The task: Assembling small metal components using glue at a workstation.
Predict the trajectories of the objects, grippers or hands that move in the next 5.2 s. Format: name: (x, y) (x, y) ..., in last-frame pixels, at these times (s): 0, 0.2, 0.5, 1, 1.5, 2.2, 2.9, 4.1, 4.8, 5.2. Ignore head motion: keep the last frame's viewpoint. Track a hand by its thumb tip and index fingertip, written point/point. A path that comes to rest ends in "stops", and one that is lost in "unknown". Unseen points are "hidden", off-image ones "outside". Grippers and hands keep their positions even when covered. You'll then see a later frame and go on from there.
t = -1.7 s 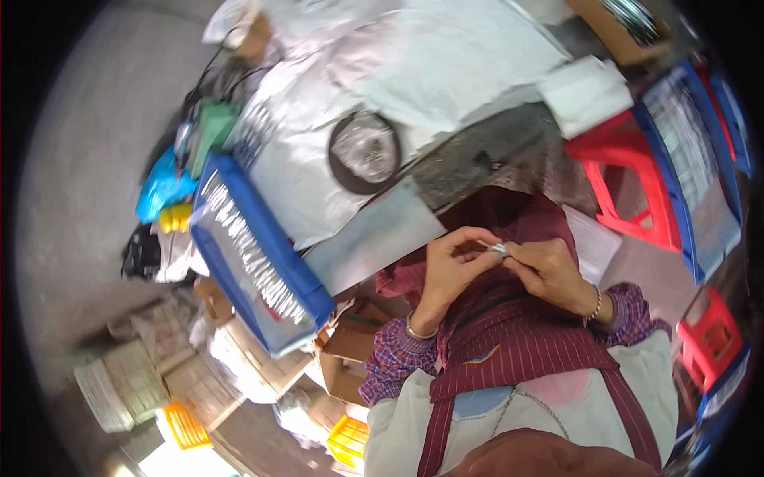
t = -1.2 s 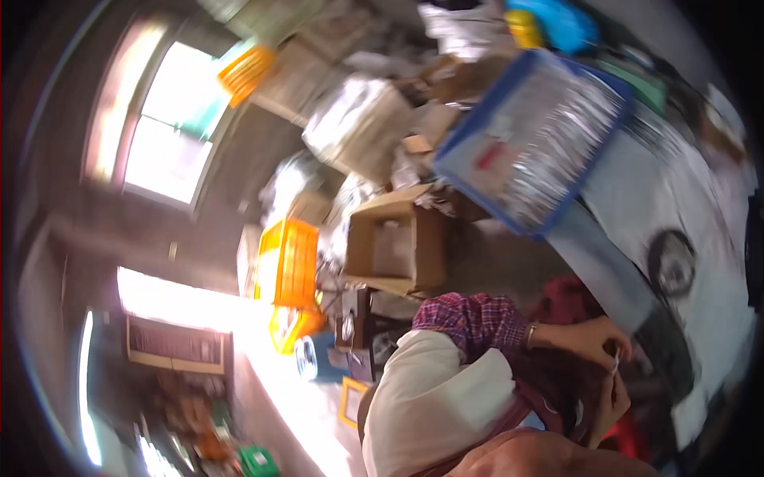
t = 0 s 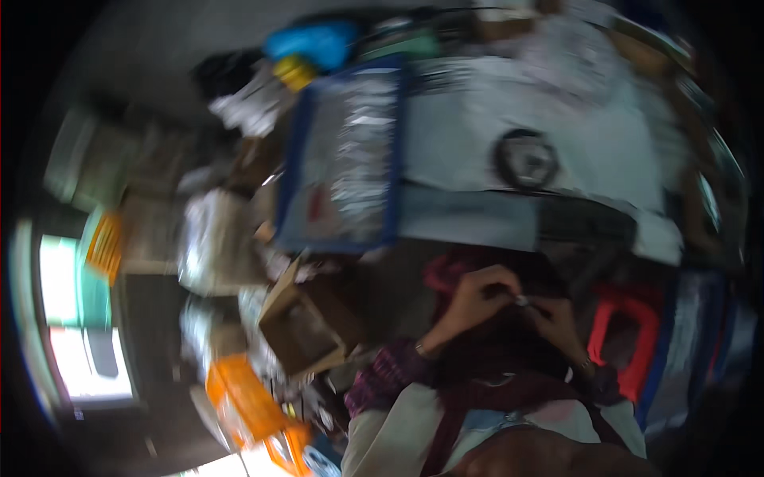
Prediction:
metal assembly with white tip: (521, 301) (535, 317) (538, 316) (535, 312) (537, 313) (544, 319) (560, 310) (558, 312) (555, 325) (553, 333)
left hand: (512, 297)/(518, 289) (527, 293)/(535, 290) (543, 185)/(553, 182) (553, 182)/(555, 177) (551, 174)/(553, 172) (544, 167)/(556, 164) (550, 267)/(557, 262) (548, 312)/(553, 307) (541, 317)/(563, 311) (540, 324)/(562, 320)
right hand: (532, 307)/(528, 296) (542, 328)/(540, 318) (543, 329)/(542, 320) (538, 326)/(538, 315) (541, 329)/(541, 316) (546, 335)/(547, 323) (561, 324)/(558, 313) (557, 325)/(556, 311) (553, 334)/(548, 323) (549, 336)/(543, 329)

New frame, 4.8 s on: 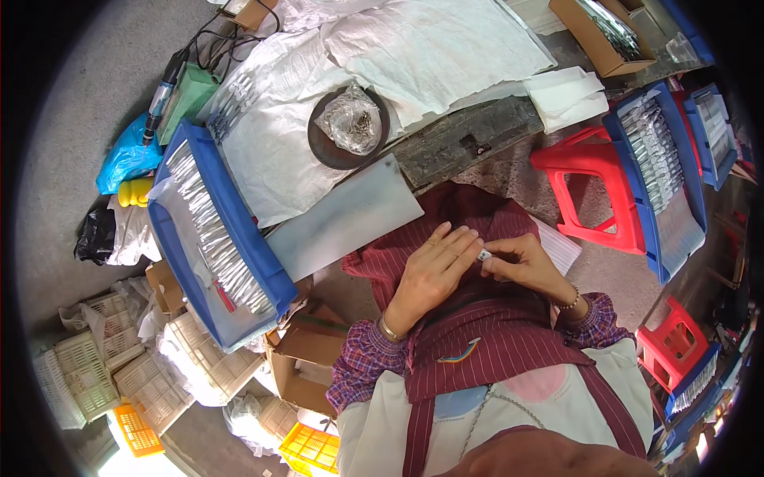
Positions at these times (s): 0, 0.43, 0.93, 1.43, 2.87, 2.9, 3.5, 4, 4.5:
metal assembly with white tip: (483, 254) (487, 263) (486, 264) (483, 265) (487, 267) (488, 268) (503, 236) stops
left hand: (463, 257)/(478, 239) (467, 264)/(483, 249) (471, 270)/(484, 255) (477, 265)/(477, 256) (483, 270)/(482, 258) (484, 270)/(483, 258) (474, 282)/(482, 272) (480, 284)/(486, 276) (479, 259)/(479, 250)
right hand: (487, 263)/(477, 254) (485, 267)/(477, 262) (484, 269)/(476, 266) (486, 268)/(477, 270) (490, 272)/(481, 277) (491, 272)/(482, 277) (505, 239)/(492, 242) (498, 237)/(485, 243) (498, 232)/(488, 235)

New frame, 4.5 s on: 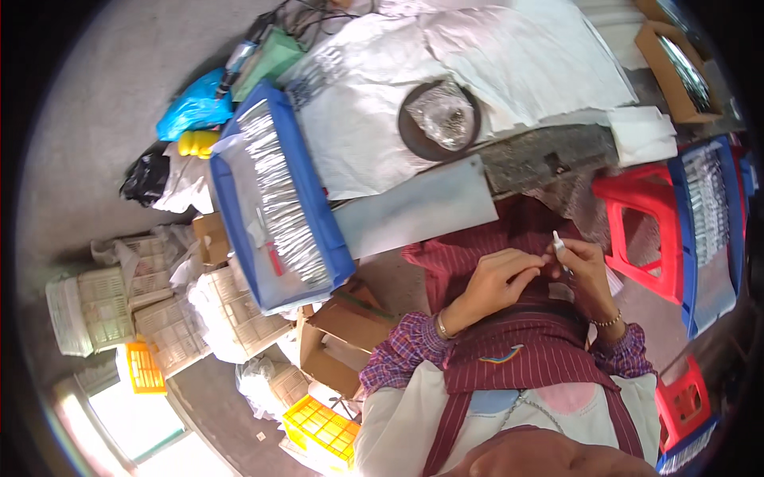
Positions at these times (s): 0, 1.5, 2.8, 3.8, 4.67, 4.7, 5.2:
metal assembly with white tip: (560, 249) (326, 67) hidden hidden hidden hidden hidden
left hand: (535, 272)/(538, 264) (333, 83)/(326, 73) (369, 64)/(379, 51) (422, 97)/(444, 84) (510, 203)/(546, 204) (512, 206)/(547, 208) (510, 231)/(547, 233)
right hand: (558, 249)/(547, 250) (554, 263)/(541, 246) outside (676, 46)/(677, 48) (682, 58)/(682, 55) (682, 58)/(682, 55) (675, 61)/(682, 57)

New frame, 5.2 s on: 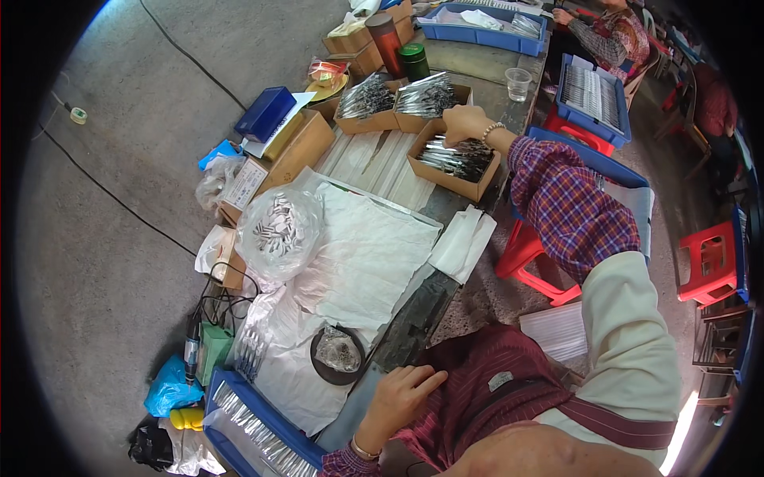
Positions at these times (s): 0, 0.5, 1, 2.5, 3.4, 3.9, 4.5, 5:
slender silver metal leg: hidden hidden hidden (455, 380) (466, 391) (469, 396) (465, 378) (462, 374)
left hand: (424, 390)/(444, 373) (430, 393)/(447, 377) (440, 401)/(453, 386) (446, 379)/(441, 372) (447, 387)/(446, 385) (449, 390)/(448, 386) (466, 393)/(467, 377) (476, 399)/(480, 388)
right hand: (449, 146)/(453, 130) (450, 145)/(452, 130) (438, 243)/(441, 237) (459, 386)/(462, 384) (473, 392)/(468, 391) (472, 400)/(473, 399) (470, 380)/(471, 385) (471, 377)/(467, 382)

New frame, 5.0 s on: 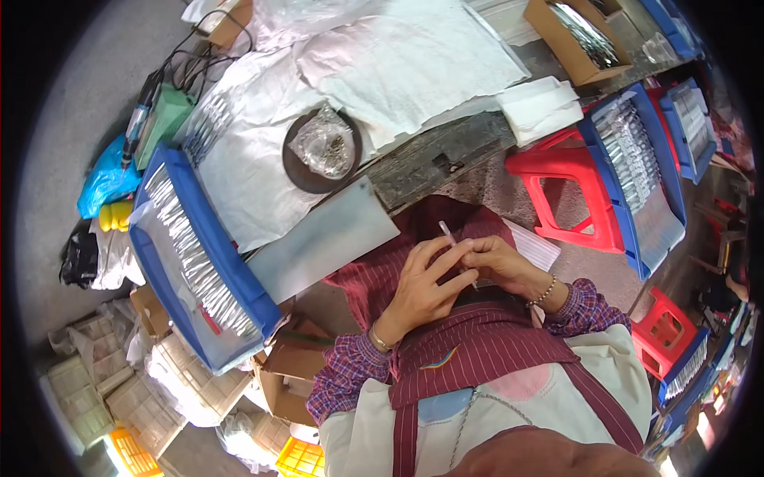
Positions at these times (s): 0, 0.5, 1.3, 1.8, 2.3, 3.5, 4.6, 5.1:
slender silver metal leg: (455, 246) (443, 239) (455, 241) (453, 240) (450, 242) (470, 253) (448, 257) (446, 258)
left hand: (456, 284)/(471, 275) (434, 247)/(437, 238) (452, 260)/(453, 243) (453, 254)/(451, 233) (449, 257)/(447, 237) (347, 301)/(344, 289) (242, 337)/(238, 332) (239, 339)/(236, 330)
right hand: (461, 256)/(453, 258) (463, 254)/(457, 255) (460, 244)/(459, 244) (461, 237)/(460, 248) (502, 219)/(495, 207) (464, 236)/(451, 241) (450, 255)/(436, 254) (441, 258)/(426, 251)

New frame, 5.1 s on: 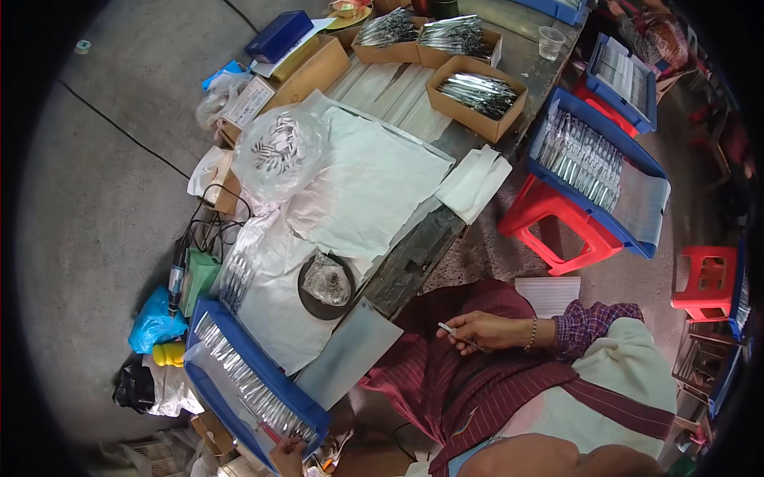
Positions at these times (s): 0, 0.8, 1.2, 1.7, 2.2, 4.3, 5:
slender silver metal leg: hidden hidden hidden (311, 441) (292, 443) (439, 345) (445, 347)
left hand: (301, 446)/(297, 440) (299, 449)/(296, 445) (304, 441)/(301, 440) (313, 447)/(308, 442) (289, 454)/(283, 448) (435, 345)/(433, 340) (433, 340)/(431, 328)

